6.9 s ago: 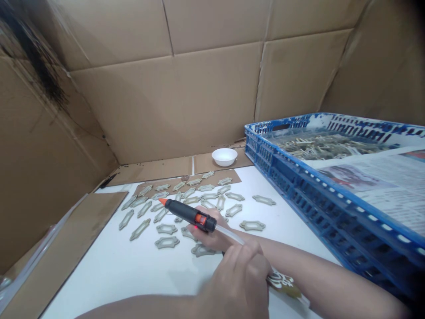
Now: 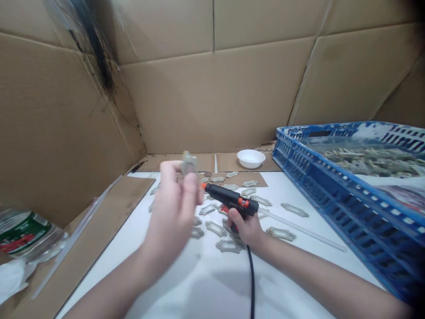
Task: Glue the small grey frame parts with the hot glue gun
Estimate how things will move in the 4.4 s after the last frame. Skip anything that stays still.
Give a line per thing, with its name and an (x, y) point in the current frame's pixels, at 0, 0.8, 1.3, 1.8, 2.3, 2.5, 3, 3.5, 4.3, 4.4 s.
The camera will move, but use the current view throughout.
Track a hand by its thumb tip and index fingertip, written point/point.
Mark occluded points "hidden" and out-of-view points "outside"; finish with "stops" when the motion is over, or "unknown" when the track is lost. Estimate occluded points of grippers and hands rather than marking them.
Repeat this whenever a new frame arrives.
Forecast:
black and orange hot glue gun: hidden (217, 177) (174, 159) (168, 163) (167, 163) (169, 163) (169, 164) (169, 164) (213, 160) (218, 164)
small grey frame part: (189, 165) (136, 182) (130, 182) (135, 185) (138, 185) (138, 185) (138, 185) (138, 185) (145, 181) (152, 183)
left hand: (199, 180)/(195, 184) (144, 185)/(140, 187) (135, 184)/(136, 188) (137, 187)/(140, 189) (139, 189)/(143, 190) (138, 188)/(142, 190) (138, 188)/(142, 190) (137, 188)/(141, 190) (149, 185)/(152, 190) (157, 187)/(159, 189)

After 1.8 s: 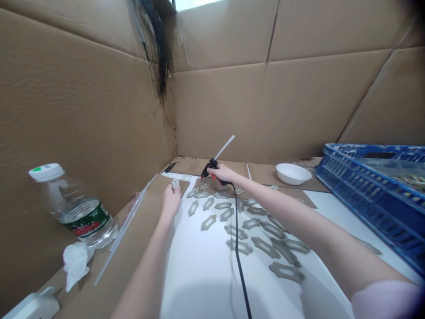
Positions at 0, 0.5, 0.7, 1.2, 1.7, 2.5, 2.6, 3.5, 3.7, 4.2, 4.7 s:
black and orange hot glue gun: (210, 167) (208, 167) (209, 167) (208, 168) (208, 168) (271, 172) (280, 177) (280, 221) (281, 224) (278, 226) (273, 231)
small grey frame part: (176, 185) (178, 186) (178, 186) (178, 186) (178, 185) (193, 183) (200, 186) (236, 207) stops
left hand: (178, 188)/(180, 190) (179, 189)/(181, 191) (179, 189)/(181, 191) (178, 189)/(180, 191) (178, 188)/(180, 190) (196, 188)/(198, 193) (206, 191)/(206, 193) (241, 211)/(234, 199) (242, 212)/(235, 201) stops
right hand: (207, 171)/(214, 177) (206, 172)/(211, 177) (206, 172)/(212, 177) (206, 172)/(211, 178) (205, 172)/(209, 177) (277, 170)/(259, 180) (286, 179)/(266, 188) (278, 231)/(281, 240) (278, 232)/(287, 242) (275, 234)/(285, 240) (271, 238)/(275, 239)

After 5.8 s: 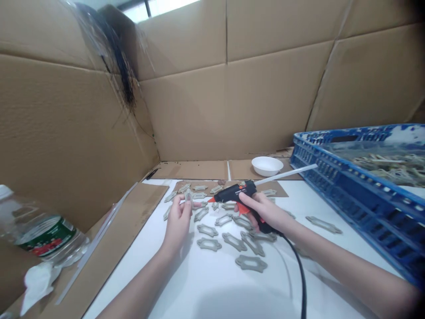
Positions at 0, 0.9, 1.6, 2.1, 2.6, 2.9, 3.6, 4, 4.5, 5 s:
black and orange hot glue gun: (236, 193) (232, 209) (232, 210) (232, 211) (240, 198) (253, 197) (252, 200) (250, 202) (248, 203) (251, 201)
small grey frame part: (188, 197) (199, 210) (198, 212) (201, 212) (196, 208) (194, 204) (142, 192) (139, 189) (146, 190) (146, 190)
left hand: (192, 201)/(192, 202) (199, 212)/(195, 216) (200, 211)/(195, 217) (202, 213)/(198, 219) (197, 204)/(192, 211) (195, 201)/(193, 207) (139, 185)/(135, 184) (143, 193)/(138, 192) (170, 195)/(170, 197) (171, 198)/(172, 197)
right hand: (239, 193)/(236, 213) (233, 213)/(245, 234) (232, 215)/(237, 231) (230, 217)/(238, 233) (239, 202)/(247, 226) (251, 201)/(245, 213) (250, 206)/(246, 218) (249, 208)/(249, 225) (248, 210)/(242, 218) (249, 209)/(245, 221)

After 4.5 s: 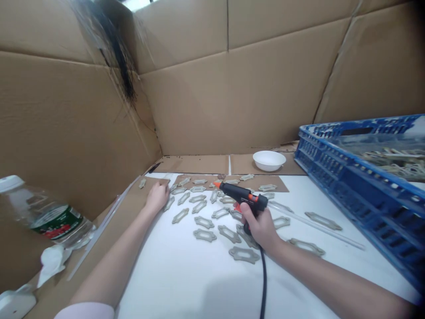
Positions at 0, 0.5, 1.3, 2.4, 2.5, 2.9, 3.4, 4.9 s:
black and orange hot glue gun: (243, 197) (246, 195) (237, 211) (234, 214) stops
small grey frame part: (172, 189) (172, 187) (203, 198) (201, 200) (200, 200) (201, 200) (183, 187) (195, 198)
left hand: (169, 188)/(170, 190) (171, 191)/(172, 190) (206, 203)/(203, 190) (206, 205)/(204, 191) (205, 204)/(204, 191) (205, 206)/(204, 193) (189, 191)/(179, 179) (198, 197)/(196, 202)
right hand: (242, 203)/(237, 211) (243, 203)/(240, 214) (235, 219)/(243, 228) (233, 221)/(242, 229) (232, 222)/(242, 229) (230, 221)/(238, 226) (231, 218)/(240, 227) (230, 218)/(234, 223)

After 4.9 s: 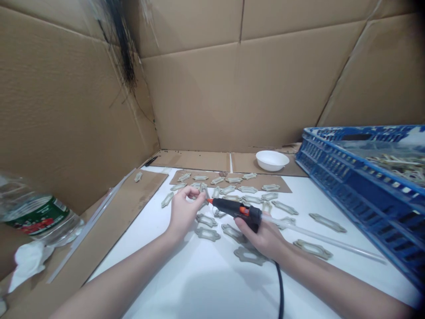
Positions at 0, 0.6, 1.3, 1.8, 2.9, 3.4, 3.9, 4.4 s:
black and orange hot glue gun: (238, 211) (237, 210) (248, 203) (252, 201) (247, 207) (245, 206) (243, 209) (241, 212)
small grey frame part: (204, 194) (201, 188) (198, 185) (166, 178) (147, 177) stops
small grey frame part: (167, 199) (167, 199) (167, 199) (167, 199) (167, 199) (170, 195) (204, 192) (207, 197)
left hand: (203, 194)/(200, 199) (200, 190)/(198, 195) (195, 184)/(195, 189) (165, 177)/(165, 183) (153, 181)/(151, 184) (167, 203)/(164, 203) (206, 195)/(204, 187) (207, 201)/(207, 184)
right hand: (237, 217)/(239, 223) (236, 216)/(242, 227) (245, 209)/(245, 217) (247, 209)/(247, 221) (244, 214)/(245, 223) (243, 215)/(245, 226) (241, 217)/(248, 228) (240, 220)/(250, 229)

